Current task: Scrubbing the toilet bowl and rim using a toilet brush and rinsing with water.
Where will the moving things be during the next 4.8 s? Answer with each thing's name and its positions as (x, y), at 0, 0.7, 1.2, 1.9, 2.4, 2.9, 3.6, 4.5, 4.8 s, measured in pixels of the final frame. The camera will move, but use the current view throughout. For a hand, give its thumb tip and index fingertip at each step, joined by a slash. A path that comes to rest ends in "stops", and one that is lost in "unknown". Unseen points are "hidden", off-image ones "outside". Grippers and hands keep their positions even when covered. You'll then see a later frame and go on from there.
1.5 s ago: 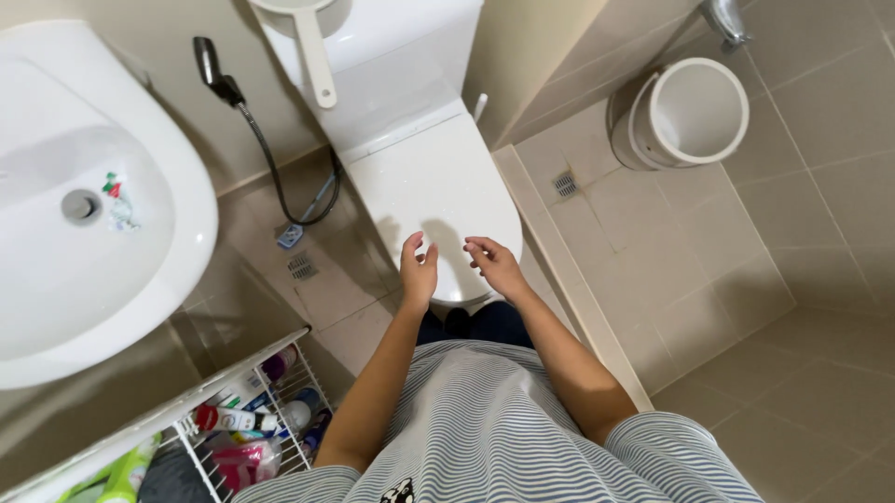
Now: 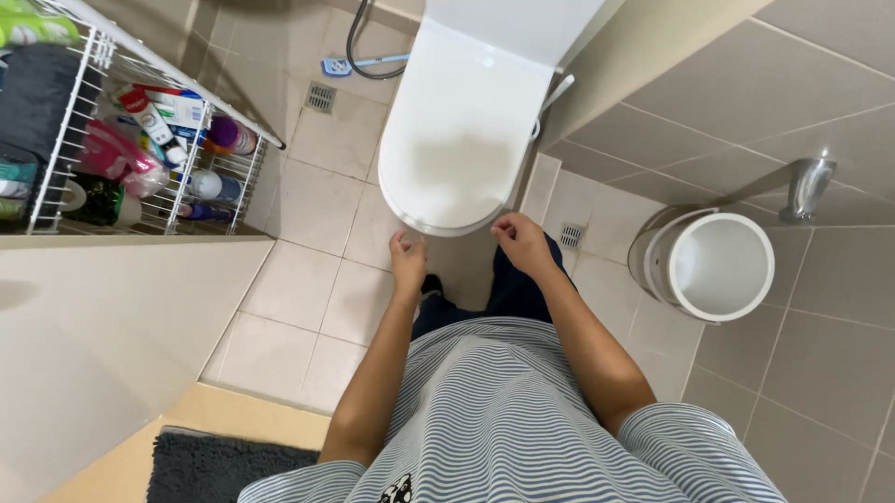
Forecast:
white toilet brush with black bristles: (554, 95) (554, 95) (554, 95) (546, 103) (549, 90) (540, 107) (534, 44) (527, 67) (529, 71)
left hand: (423, 239)/(404, 231) (520, 152)/(504, 151) (536, 115)/(526, 107) (540, 112)/(532, 100) (537, 118)/(531, 114) (513, 101)/(498, 98) outside outside outside
right hand: (493, 230)/(498, 226) (555, 132)/(555, 114) (542, 103)/(551, 80) (545, 98)/(554, 96) (560, 87)/(566, 94) (537, 96)/(531, 102) (517, 38)/(512, 46) (516, 88)/(525, 94) (520, 104)/(532, 108)

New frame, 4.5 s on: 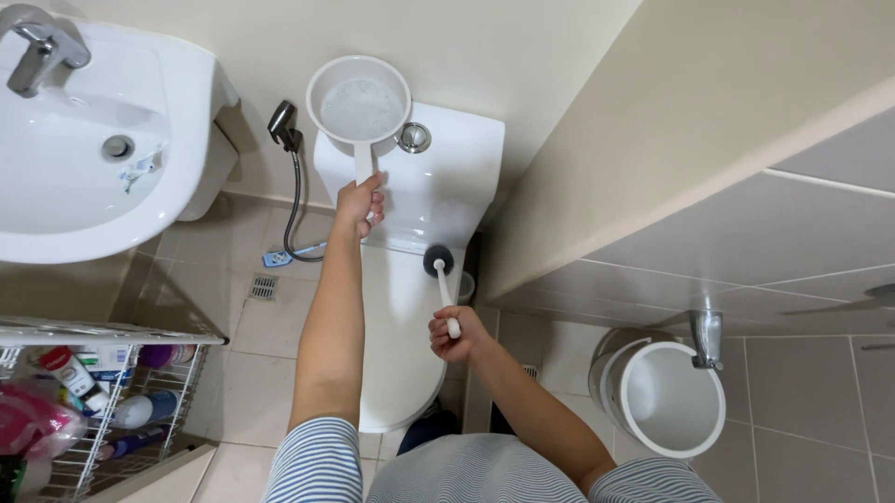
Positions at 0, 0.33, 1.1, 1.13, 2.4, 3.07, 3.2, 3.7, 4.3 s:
white plastic water dipper: (359, 105) (356, 145) (352, 284) (352, 285) (380, 278) (375, 272) (363, 271) (347, 249) (437, 172)
white toilet brush with black bristles: (445, 289) (447, 293) (450, 324) (449, 325) (454, 340) (475, 300) (458, 290) (484, 284) (490, 283)
left hand: (382, 173)/(379, 181) (382, 220)/(377, 233) (391, 344)/(395, 356) (391, 345)/(394, 357) (406, 336)/(405, 352) (400, 333)/(403, 347) (390, 333)/(394, 347) (373, 318)/(377, 335) (436, 246)/(433, 266)
right hand: (437, 314)/(446, 319) (442, 328)/(455, 331) (456, 353)/(456, 360) (457, 356)/(460, 361) (463, 387)/(464, 375) (481, 334)/(485, 338) (468, 324)/(471, 326) (500, 312)/(502, 313) (510, 314)/(509, 312)

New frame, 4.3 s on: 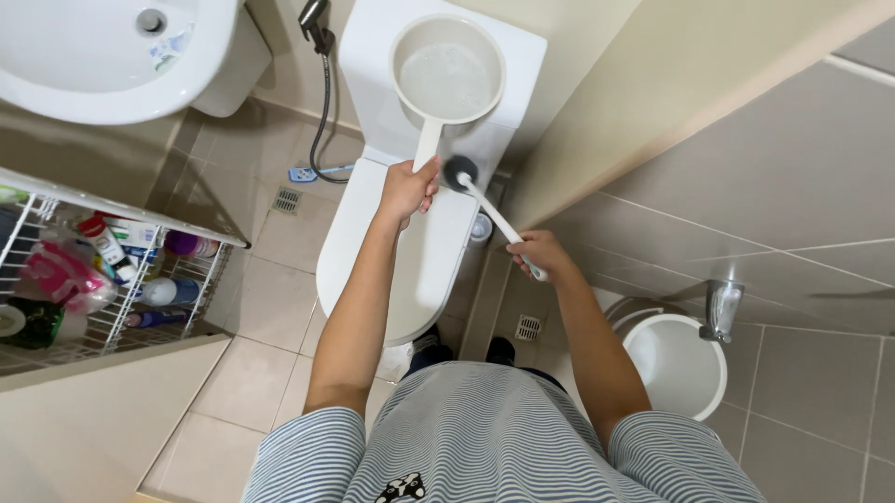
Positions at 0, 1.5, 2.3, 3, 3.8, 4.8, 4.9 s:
white plastic water dipper: (447, 75) (496, 49) (498, 56) stops
white toilet brush with black bristles: (494, 215) (490, 232) (467, 216) (394, 154) (489, 211) (505, 259) (469, 292)
left hand: (439, 157)/(434, 178) (450, 116)/(453, 119) (422, 241)/(420, 230) (371, 302)/(376, 296) (414, 302)/(419, 296) (455, 356)/(459, 349) (449, 357)/(454, 350)
right hand: (510, 248)/(509, 247) (507, 268)/(507, 254) (489, 254)/(488, 240) (444, 214)/(445, 186) (523, 253)/(522, 230) (525, 304)/(527, 281) (509, 329)/(501, 306)

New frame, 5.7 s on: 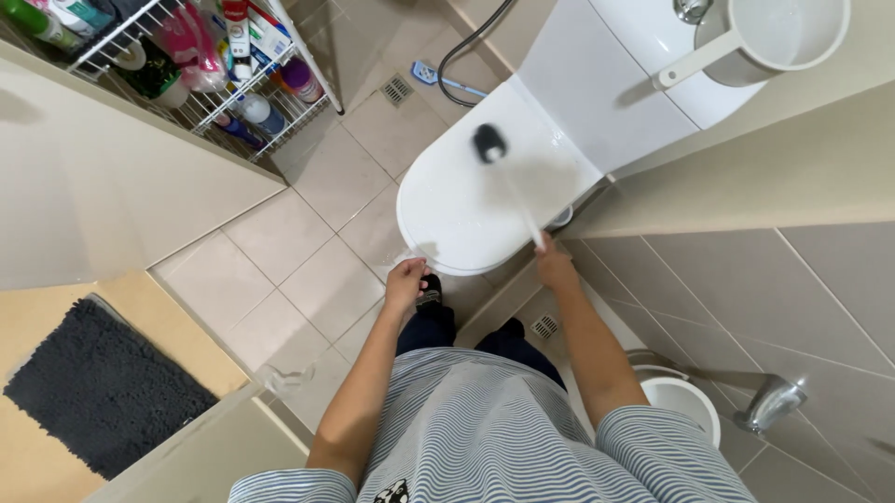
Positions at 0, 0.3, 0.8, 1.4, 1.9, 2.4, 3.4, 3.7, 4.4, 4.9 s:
white plastic water dipper: (776, 31) (776, 31) (776, 31) outside outside (616, 73) (501, 98) (507, 95) (515, 94) (512, 103)
white toilet brush with black bristles: (517, 198) (479, 201) (558, 187) (610, 143) (597, 150) (562, 169) (526, 163) (531, 158) (535, 170) (537, 177)
left hand: (420, 263)/(426, 260) (432, 253)/(439, 252) (561, 104)/(552, 85) (620, 57)/(607, 33) (652, 78)/(641, 99) (552, 165)/(539, 183) (471, 203)/(459, 217) stops
right hand: (539, 246)/(545, 227) (507, 250)/(511, 232) (561, 209)/(564, 215) (621, 136)/(616, 147) (603, 165)/(594, 163) (565, 167)/(560, 183) (517, 148)/(509, 152) (522, 139)/(510, 141) (529, 157)/(523, 165) (551, 213)/(556, 198)

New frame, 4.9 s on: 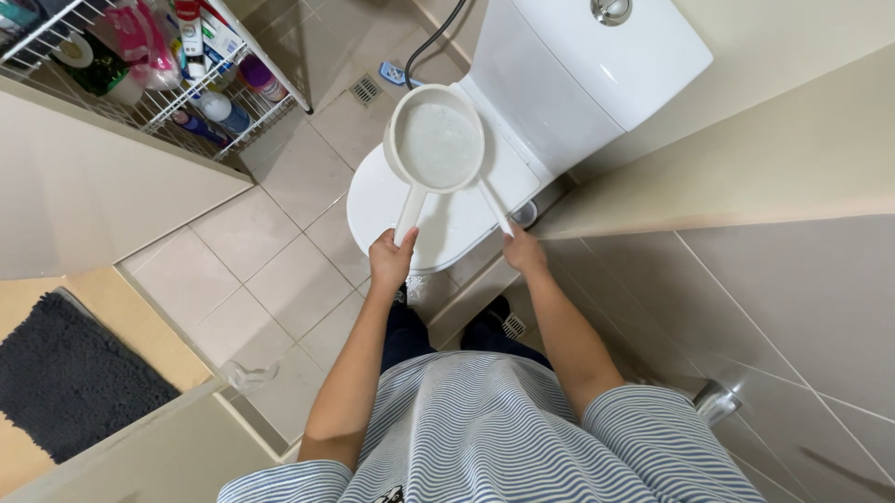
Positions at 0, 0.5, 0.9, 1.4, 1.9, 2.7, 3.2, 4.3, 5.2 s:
white plastic water dipper: (436, 142) (434, 146) (516, 105) (650, 33) (685, 4) (680, 54) stops
white toilet brush with black bristles: (491, 198) (508, 205) (502, 213) (525, 197) (524, 212) (482, 213) (477, 191) (479, 173) (436, 243)
left hand: (416, 229)/(408, 244) (417, 227)/(415, 245) (471, 194)/(463, 212) (556, 118)/(542, 141) (591, 73)/(578, 81) (424, 203)/(426, 205) (376, 280)/(380, 281) (364, 270)/(369, 267) (401, 306)/(407, 302)
right hand: (505, 234)/(510, 218) (525, 257)/(533, 247) (507, 245)/(508, 233) (532, 223)/(532, 224) (532, 240)/(534, 234) (518, 265)/(518, 244) (511, 245)/(513, 221) (489, 228)/(502, 223) (476, 283)/(490, 281)

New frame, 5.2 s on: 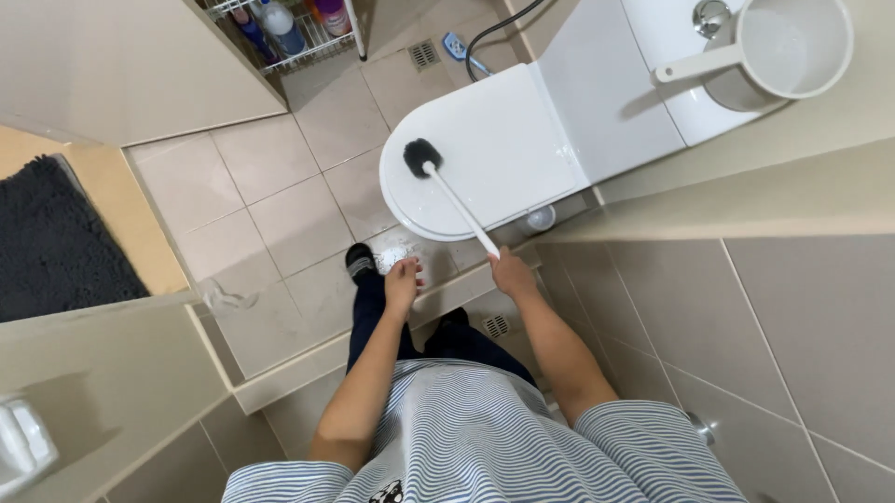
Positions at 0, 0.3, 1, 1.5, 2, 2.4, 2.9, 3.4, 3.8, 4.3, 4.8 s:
white toilet brush with black bristles: (461, 210) (508, 243) (453, 220) (447, 193) (474, 246) (466, 248) (507, 271) (498, 279) (526, 255) (530, 238) (476, 235)
left hand: (412, 261)/(419, 260) (407, 255)/(411, 256) (388, 261)/(395, 264) (386, 265)/(392, 266) (397, 265)/(402, 268) (413, 260)/(418, 262) (418, 260)/(424, 263) (420, 261)/(425, 263) (420, 260)/(426, 263) (415, 262)/(421, 264) (453, 278)/(454, 280)
right hand: (491, 258)/(503, 262) (531, 298)/(539, 302) (481, 266)/(494, 266) (475, 237)/(490, 239) (505, 295)/(517, 298) (489, 301)/(500, 304) (536, 324)/(547, 326) (526, 335)/(539, 336) (521, 311)/(527, 320) (517, 277)/(519, 289) (458, 267)/(447, 279)

